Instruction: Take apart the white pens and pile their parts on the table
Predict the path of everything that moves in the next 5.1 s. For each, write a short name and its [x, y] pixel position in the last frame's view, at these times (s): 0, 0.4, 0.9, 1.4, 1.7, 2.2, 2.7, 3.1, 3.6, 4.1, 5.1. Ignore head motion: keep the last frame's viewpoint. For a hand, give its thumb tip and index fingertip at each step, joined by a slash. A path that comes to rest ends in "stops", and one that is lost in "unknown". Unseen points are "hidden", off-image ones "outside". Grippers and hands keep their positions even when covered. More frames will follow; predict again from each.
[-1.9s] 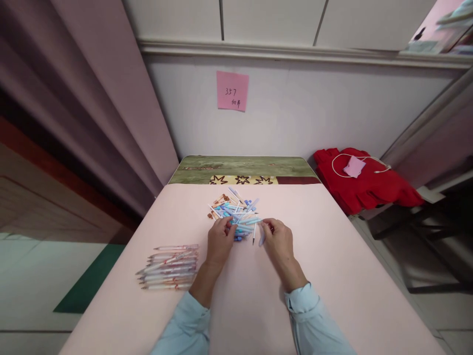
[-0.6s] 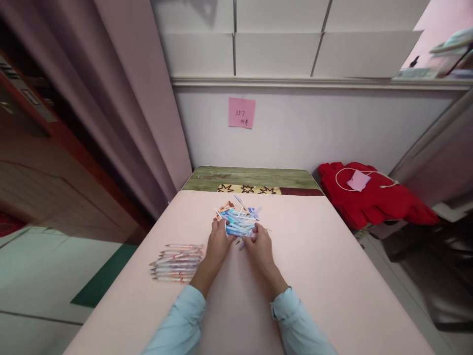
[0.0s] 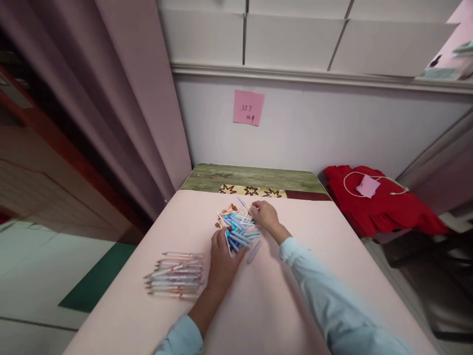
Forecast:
left hand: [243, 245]/[230, 228] [243, 246]/[228, 226] [245, 246]/[225, 224] [255, 257]/[232, 229] [246, 246]/[232, 226] [236, 262]/[229, 237] [237, 249]/[232, 226] [227, 258]/[226, 240] [232, 265]/[233, 254] [241, 269]/[246, 262] [196, 311]/[200, 257]
right hand: [254, 209]/[254, 206] [239, 208]/[237, 206] [266, 208]/[263, 210] [278, 245]/[277, 246] [260, 234]/[258, 237] [261, 251]/[267, 239] [255, 247]/[257, 245] [256, 246]/[258, 249] [273, 239]/[272, 240] [271, 239]/[269, 229] [271, 240]/[268, 241]

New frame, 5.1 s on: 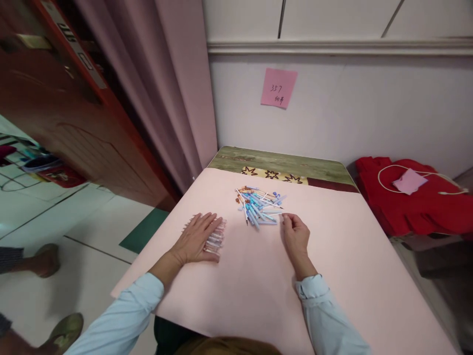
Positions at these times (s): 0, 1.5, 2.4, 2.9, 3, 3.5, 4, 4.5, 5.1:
bunch of white pens: [207, 237] [198, 239] [191, 232] stops
white ink refill: hidden hidden hidden hidden hidden [272, 187] [229, 181] [236, 180] [254, 182]
left hand: [217, 259]/[222, 221] [206, 257]/[210, 225] [231, 187]/[231, 187] [245, 187]/[246, 188] [245, 187]/[246, 188] [262, 187]/[261, 186] [233, 178]/[232, 182] [241, 178]/[239, 179] [261, 181]/[258, 186]
right hand: [286, 216]/[283, 217] [288, 217]/[283, 218] [286, 212]/[283, 213] [283, 201]/[281, 202] [282, 204]/[281, 204] [279, 197]/[278, 199] [263, 210]/[262, 210] [265, 205]/[266, 207] [273, 203]/[270, 207]

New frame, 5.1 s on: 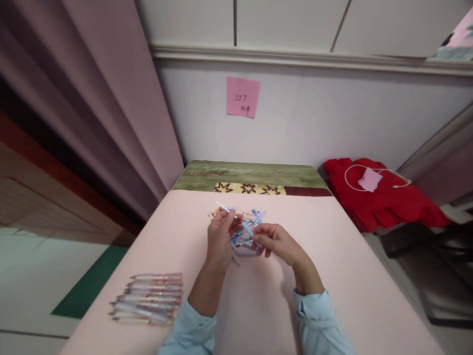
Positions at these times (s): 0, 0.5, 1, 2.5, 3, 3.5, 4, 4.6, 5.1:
white ink refill: [228, 211] [229, 210] [230, 209] [237, 216] [230, 214] [233, 215] [238, 216] [236, 219] [236, 223]
light blue pen barrel: [248, 230] [249, 228] [248, 224] [249, 229] [244, 222] [242, 227] [244, 229] [243, 229] [239, 233]
right hand: [253, 237]/[251, 239] [253, 234]/[252, 236] [252, 228]/[252, 232] [250, 228]/[248, 235] [252, 226]/[252, 228] [246, 236]/[245, 234] [246, 234]/[243, 235] [245, 229]/[243, 233] [239, 230]/[238, 235]

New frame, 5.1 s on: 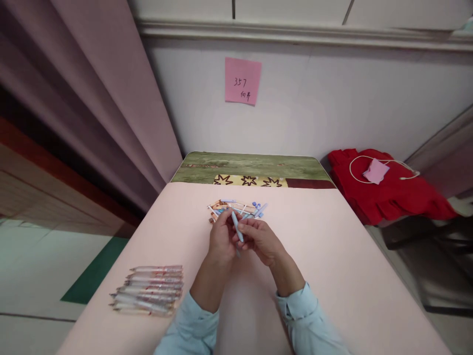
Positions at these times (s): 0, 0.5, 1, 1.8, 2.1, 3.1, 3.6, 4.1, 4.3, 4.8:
pile of pen parts: [238, 217] [238, 217] [238, 217] [238, 217] [238, 217] [234, 226] [228, 224] [230, 231] stops
white ink refill: [234, 217] [204, 201] [221, 243] [221, 250] [216, 250] hidden hidden hidden hidden hidden
light blue pen barrel: [237, 227] [209, 212] [225, 262] [222, 268] [217, 265] hidden hidden hidden hidden hidden
left hand: [233, 209]/[236, 216] [206, 199]/[209, 202] [226, 246]/[231, 252] [224, 270]/[225, 263] [230, 265]/[225, 259] [254, 264]/[239, 231] [236, 250]/[236, 231] [228, 200]/[229, 191] [233, 197]/[236, 189] [220, 202]/[224, 202]
right hand: [237, 224]/[236, 229] [273, 206]/[271, 212] [262, 230]/[263, 236] [259, 247]/[261, 239] [257, 246]/[256, 239] [249, 204]/[248, 200] [241, 214]/[237, 209] [242, 212]/[241, 205] [241, 210]/[241, 203] [238, 205]/[234, 202]

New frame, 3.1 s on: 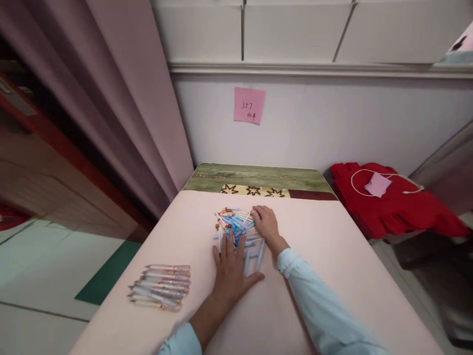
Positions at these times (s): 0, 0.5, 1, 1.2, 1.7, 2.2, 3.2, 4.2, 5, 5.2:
pile of pen parts: [239, 231] [233, 229] [235, 236] [235, 235] [235, 234] [236, 240] stops
left hand: [257, 268]/[243, 236] [240, 254]/[241, 236] [234, 207]/[235, 199] [239, 205]/[242, 198] [227, 209]/[231, 209] [225, 215]/[230, 215] unknown
right hand: [254, 212]/[253, 208] [246, 220]/[242, 216] [247, 219]/[246, 212] [246, 217]/[246, 210] [243, 212]/[240, 210] [253, 212]/[248, 212] [267, 215]/[261, 215] [267, 292]/[260, 288] [256, 311]/[244, 318] [256, 321]/[243, 329]

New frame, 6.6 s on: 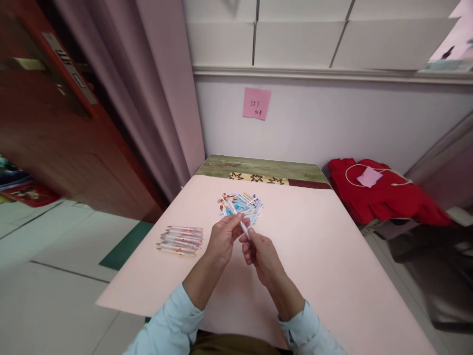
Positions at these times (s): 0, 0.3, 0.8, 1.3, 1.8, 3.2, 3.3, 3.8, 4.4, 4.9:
white pen: [242, 226] [239, 222] [236, 221] [230, 219] [234, 224] [244, 227] stops
left hand: [243, 215]/[243, 218] [238, 210]/[236, 211] [230, 207]/[229, 209] [224, 207]/[223, 208] [225, 208]/[225, 209] [243, 220]/[242, 222] [245, 221]/[242, 222] [246, 223]/[245, 225] stops
right hand: [250, 226]/[241, 241] [244, 233]/[248, 238] [253, 236]/[253, 248] [253, 239]/[253, 251] [253, 240]/[253, 251] [252, 238]/[255, 241] [253, 238]/[256, 239] [256, 240]/[256, 239] [253, 240]/[255, 241] [256, 237]/[254, 244]

